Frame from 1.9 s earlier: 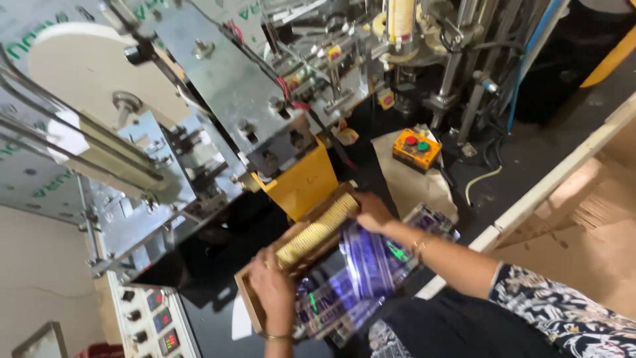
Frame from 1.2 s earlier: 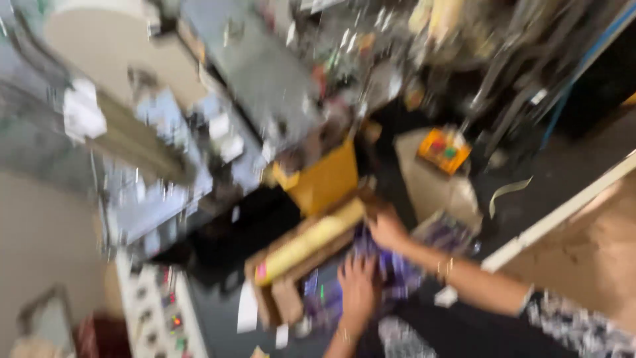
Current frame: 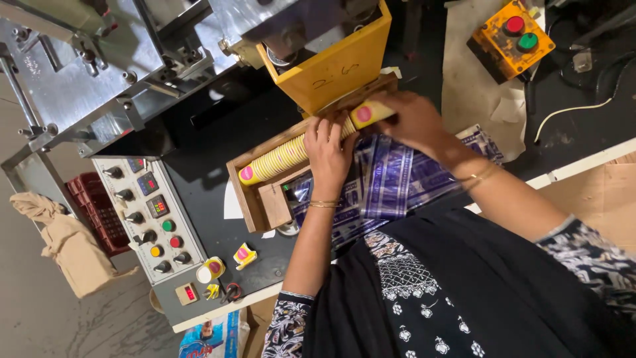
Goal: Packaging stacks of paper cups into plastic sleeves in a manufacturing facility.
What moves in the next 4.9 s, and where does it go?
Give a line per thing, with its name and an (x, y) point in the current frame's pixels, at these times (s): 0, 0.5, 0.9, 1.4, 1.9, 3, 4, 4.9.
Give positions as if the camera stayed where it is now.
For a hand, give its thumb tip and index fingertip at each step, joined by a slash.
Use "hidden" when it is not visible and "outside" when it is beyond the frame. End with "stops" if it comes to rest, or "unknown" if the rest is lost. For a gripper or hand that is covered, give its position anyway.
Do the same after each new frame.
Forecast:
stack of yellow paper cups: (294, 152) (287, 172) stops
short stack of yellow paper cups: (372, 112) (358, 204) (304, 218) (305, 232) stops
clear plastic sleeve with purple print: (386, 179) (386, 179) (376, 176) (374, 183) (384, 201) (405, 160) (520, 219) outside
left hand: (357, 135)/(344, 112) (363, 211)/(351, 173) (341, 218)/(338, 203) (344, 186)/(343, 180) (371, 210)/(365, 196) (312, 193)/(305, 196) (413, 198)/(406, 152) (379, 163)/(378, 159)
right hand: (375, 127)/(368, 100) (365, 199)/(358, 180) (390, 165)/(399, 145) (387, 160)/(390, 156) (379, 192)/(397, 186) (482, 145)/(475, 119) (594, 222)/(593, 185) outside

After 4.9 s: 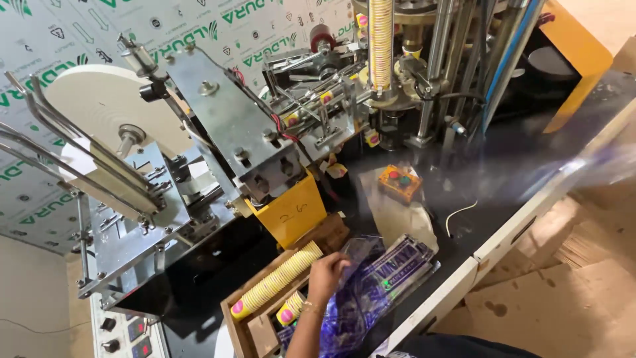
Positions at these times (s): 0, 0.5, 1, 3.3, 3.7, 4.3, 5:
long stack of yellow paper cups: (381, 45) hidden hidden hidden (489, 138) (386, 280) (351, 282)
clear plastic sleeve with purple print: (556, 164) (548, 219) (537, 297) (392, 303) (392, 303) (392, 303) (380, 314)
left hand: (350, 261)/(349, 259) (361, 317)/(364, 290) (378, 264)/(382, 247) outside (399, 234)/(394, 187) (343, 340)/(338, 317) (349, 322)/(346, 312)

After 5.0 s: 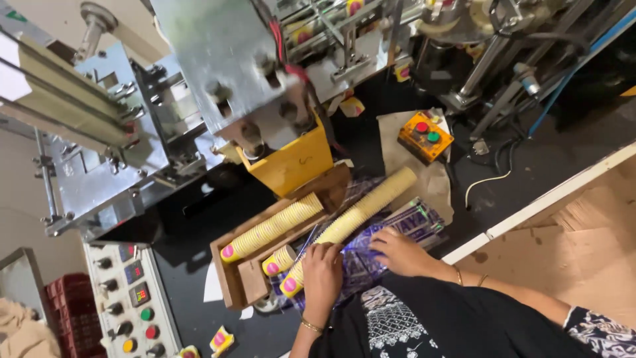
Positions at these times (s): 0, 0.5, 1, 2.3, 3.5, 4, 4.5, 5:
clear plastic sleeve with purple print: (370, 254) (361, 253) (352, 222) (328, 284) (434, 309) (448, 305) (439, 309) (429, 298)
left hand: (341, 257)/(340, 248) (366, 258)/(351, 231) (333, 251)/(325, 239) (336, 303)/(312, 312) (445, 312)/(438, 308) (467, 314)/(464, 324) (439, 301)/(435, 306) (422, 308)/(417, 294)
right hand: (377, 261)/(370, 248) (369, 252)/(355, 233) (367, 245)/(359, 230) (339, 288)/(337, 278) (462, 310)/(456, 298) (501, 320)/(495, 318) (487, 325)/(491, 319) (438, 285)/(431, 270)

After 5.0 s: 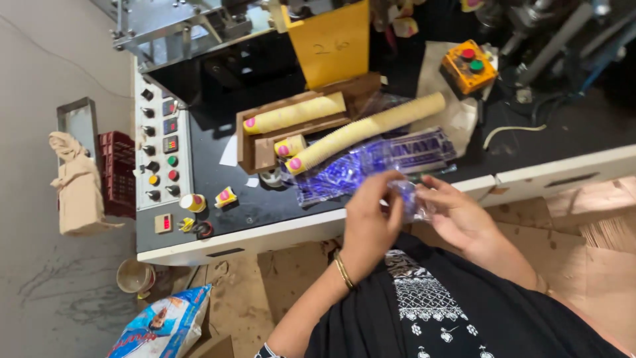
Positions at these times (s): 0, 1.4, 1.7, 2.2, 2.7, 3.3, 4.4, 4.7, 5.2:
stack of yellow paper cups: (294, 114) (294, 114) (294, 114) (294, 114) (294, 114) (294, 114) (253, 144) (297, 171) (368, 191)
clear plastic sleeve with purple print: (409, 201) (357, 140) (393, 155) (483, 180) (434, 178) (377, 158) (316, 172) (362, 139) (389, 61)
left hand: (394, 189)/(392, 174) (344, 150)/(353, 125) (357, 139)/(359, 127) (377, 189)/(385, 176) (353, 173)/(352, 165) (251, 145)/(253, 133) (219, 100)/(236, 79) (280, 86)/(293, 72) (381, 95)/(391, 75)
right hand: (423, 192)/(421, 179) (391, 144)/(380, 139) (428, 154)/(403, 135) (621, 162)/(615, 161) (481, 165)/(473, 161) (363, 98)/(358, 95) (325, 169)/(309, 177) (392, 100)/(377, 97) (400, 50)/(416, 50)

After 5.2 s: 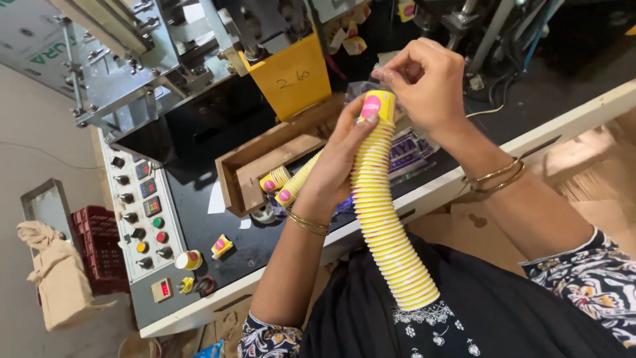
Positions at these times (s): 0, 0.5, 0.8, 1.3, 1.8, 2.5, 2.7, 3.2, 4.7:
stack of yellow paper cups: (378, 209) (393, 213) (411, 203) (430, 199) (397, 178) (372, 198) (363, 197) (392, 196) (342, 203)
clear plastic sleeve with purple print: (370, 85) (363, 92) (357, 108) (421, 201) (399, 171) (374, 196) (362, 197) (389, 194) (344, 201)
left hand: (371, 116)/(373, 96) (354, 147)/(348, 126) (360, 159)/(342, 144) (403, 265)/(388, 253) (383, 159)/(377, 151) (353, 193)/(349, 199) (332, 183)/(341, 192) (377, 200)/(380, 189) (317, 191)/(319, 194)
right hand: (377, 73)/(392, 70) (415, 130)/(404, 126) (418, 165)/(428, 167) (452, 266)/(466, 257) (414, 163)/(410, 158) (415, 164)/(412, 165) (413, 196)/(405, 194) (392, 197)/(389, 181) (379, 212)/(386, 211)

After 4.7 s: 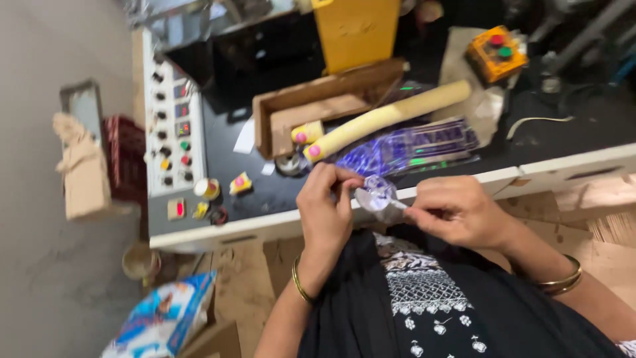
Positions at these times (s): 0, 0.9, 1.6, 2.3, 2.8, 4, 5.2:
stack of yellow paper cups: (377, 198) outside hidden hidden hidden hidden hidden
long stack of yellow paper cups: (386, 116) (386, 116) (410, 122) (373, 111) (356, 106) (357, 98) (325, 109)
clear plastic sleeve with purple print: (377, 195) outside hidden hidden hidden hidden hidden
left hand: (351, 177)/(352, 180) outside (335, 173)/(330, 157) (284, 131)/(287, 107) (408, 147)/(399, 120) (377, 99)/(367, 83) (392, 140)/(388, 114)
right hand: (411, 217)/(419, 217) (371, 205)/(367, 204) (485, 114)/(500, 98) (457, 92)/(459, 90) (426, 85)/(435, 63) (382, 103)/(388, 76) (400, 134)/(400, 132)

